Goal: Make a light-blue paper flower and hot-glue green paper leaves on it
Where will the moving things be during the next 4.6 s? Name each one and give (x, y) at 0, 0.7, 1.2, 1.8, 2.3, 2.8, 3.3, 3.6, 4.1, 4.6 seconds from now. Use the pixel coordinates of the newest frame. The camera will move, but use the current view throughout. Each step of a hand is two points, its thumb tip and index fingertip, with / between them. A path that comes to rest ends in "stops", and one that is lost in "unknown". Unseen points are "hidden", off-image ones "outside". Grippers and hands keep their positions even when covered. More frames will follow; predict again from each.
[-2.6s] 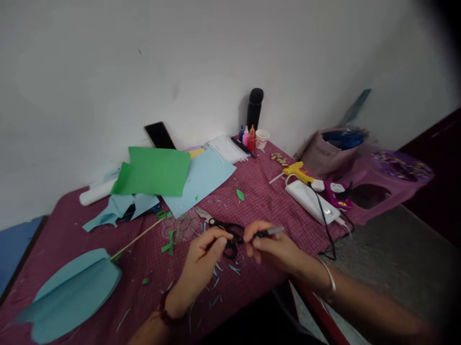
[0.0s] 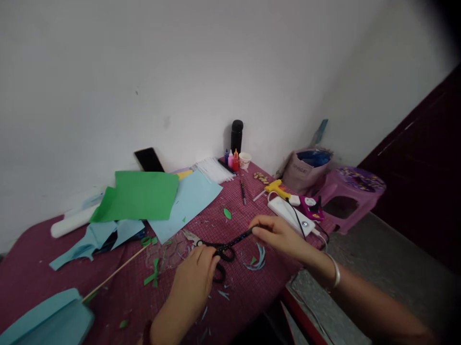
black marker with white cap: (236, 240) (190, 218) (198, 183) stops
red pencil: hidden hidden (242, 163) (236, 190) (238, 199) (242, 194) (223, 186) (240, 197) (225, 195) (228, 200)
small green paper leaf: (227, 214) (227, 214) (227, 214) (227, 214) (226, 212) (209, 220) (187, 229) (198, 222) (211, 214) (212, 211)
light-blue paper sheet: (188, 202) (188, 202) (188, 202) (188, 202) (188, 202) (188, 202) (190, 201) (202, 204) stops
left hand: (214, 255)/(218, 257) (191, 226)/(186, 240) (197, 188)/(195, 195) (224, 199)/(223, 191) (229, 226)/(232, 216) (229, 215)/(229, 217) (183, 236)/(190, 232) (206, 216)/(210, 218) (213, 228)/(216, 217) (214, 226)/(217, 217)
right hand: (248, 232)/(249, 236) (235, 173)/(237, 170) (247, 168)/(249, 167) (238, 189)/(232, 192) (241, 190)/(238, 196) (241, 192)/(239, 195) (220, 193)/(220, 190) (238, 208)/(238, 206) (222, 191)/(220, 198) (219, 201)/(216, 204)

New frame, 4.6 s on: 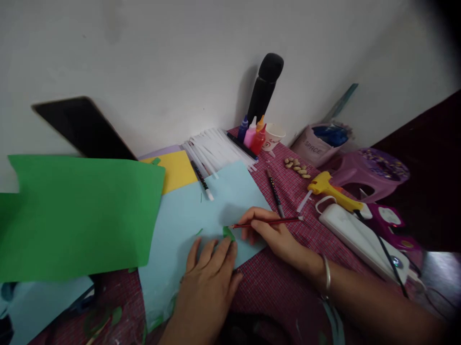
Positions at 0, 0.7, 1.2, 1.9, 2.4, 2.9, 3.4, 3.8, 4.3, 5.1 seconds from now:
red pencil: (267, 222) (261, 228) (265, 229) (266, 230) (270, 225) (266, 230) (269, 227) (268, 229) (270, 232) (271, 234)
right hand: (246, 222)/(240, 226) (241, 227)/(235, 234) (243, 230)/(239, 237) (246, 235)/(246, 244) (250, 228)/(246, 236) (245, 230)/(241, 237) (248, 228)/(244, 237) (245, 228)/(243, 237) (249, 232)/(246, 242) (250, 236)/(247, 246)

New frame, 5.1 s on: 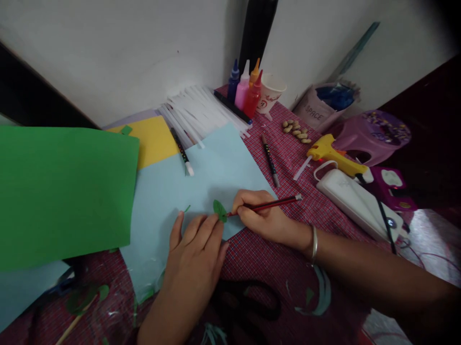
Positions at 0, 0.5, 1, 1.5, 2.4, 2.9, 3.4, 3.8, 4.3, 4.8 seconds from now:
red pencil: (264, 206) (266, 203) (265, 205) (258, 204) (258, 205) (262, 204) (261, 208) (262, 207) (262, 209) (275, 180)
left hand: (224, 239)/(226, 223) (224, 239)/(225, 225) (222, 240)/(224, 226) (223, 239)/(224, 224) (221, 239)/(224, 225) (222, 239)/(225, 225) (222, 240)/(225, 226) (223, 240)/(227, 230) (222, 239)/(226, 227) (207, 222)/(210, 217)
right hand: (240, 209)/(237, 220) (242, 206)/(237, 216) (241, 207)/(239, 217) (232, 204)/(232, 210) (233, 206)/(233, 213) (237, 207)/(237, 214) (240, 211)/(241, 218) (239, 210)/(238, 218) (240, 212)/(240, 220) (256, 179)/(255, 180)

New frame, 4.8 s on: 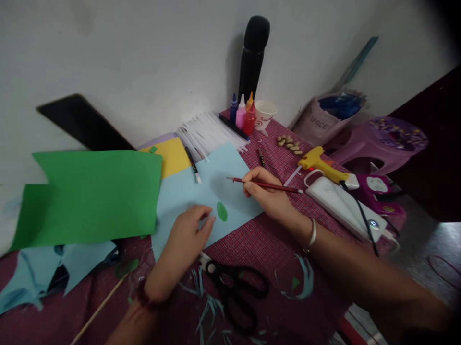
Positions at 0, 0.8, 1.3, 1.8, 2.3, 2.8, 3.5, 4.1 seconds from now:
red pencil: (266, 185) (211, 198) stops
small green paper leaf: (222, 212) (188, 340) hidden outside outside outside hidden hidden
thin wooden stick: (101, 307) (101, 307) (101, 307) (101, 307) (101, 307) (48, 330) outside outside
left hand: (212, 217)/(215, 215) outside unknown
right hand: (247, 184)/(247, 184) outside unknown

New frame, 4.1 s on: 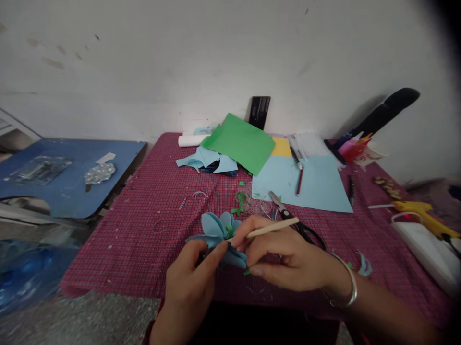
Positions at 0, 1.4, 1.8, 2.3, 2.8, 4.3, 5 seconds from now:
small green paper leaf: (248, 271) (258, 207) (240, 232) (239, 230) (233, 223) (225, 225) (233, 234)
thin wooden stick: (271, 228) (257, 177) stops
left hand: (209, 254)/(226, 243) (206, 233)/(217, 232) (207, 238)/(216, 241) (205, 242)/(214, 244) (209, 236)/(219, 237) (207, 240)/(215, 238) (212, 250)/(208, 242)
right hand: (250, 270)/(252, 277) (258, 199)/(260, 204) (234, 227)/(237, 229) (234, 225)/(234, 226) (233, 212)/(235, 218) (233, 219)/(232, 224) (235, 231)/(230, 233)

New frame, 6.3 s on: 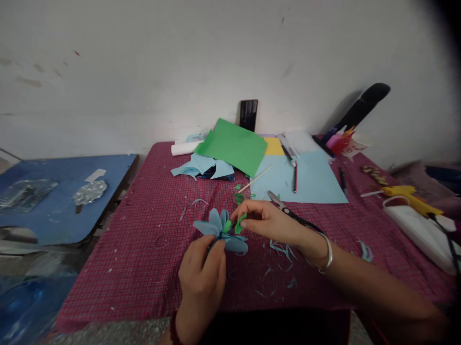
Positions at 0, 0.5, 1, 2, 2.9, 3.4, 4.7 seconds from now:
small green paper leaf: (239, 225) (227, 221) (227, 224) (229, 224) (225, 224) (228, 226) (238, 200)
light-blue paper flower: (221, 235) (223, 233) (224, 237) (220, 233) (220, 245) (223, 244) (237, 230)
left hand: (216, 248)/(223, 244) (232, 252)/(224, 240) (234, 253)/(228, 238) (241, 255)/(236, 235) (210, 242)/(208, 229) (219, 231)/(225, 233) (227, 212)/(224, 218)
right hand: (240, 225)/(240, 224) (226, 222)/(224, 224) (227, 224)/(226, 228) (231, 222)/(230, 227) (222, 225)/(219, 229) (223, 228)/(220, 230) (249, 205)/(246, 206)

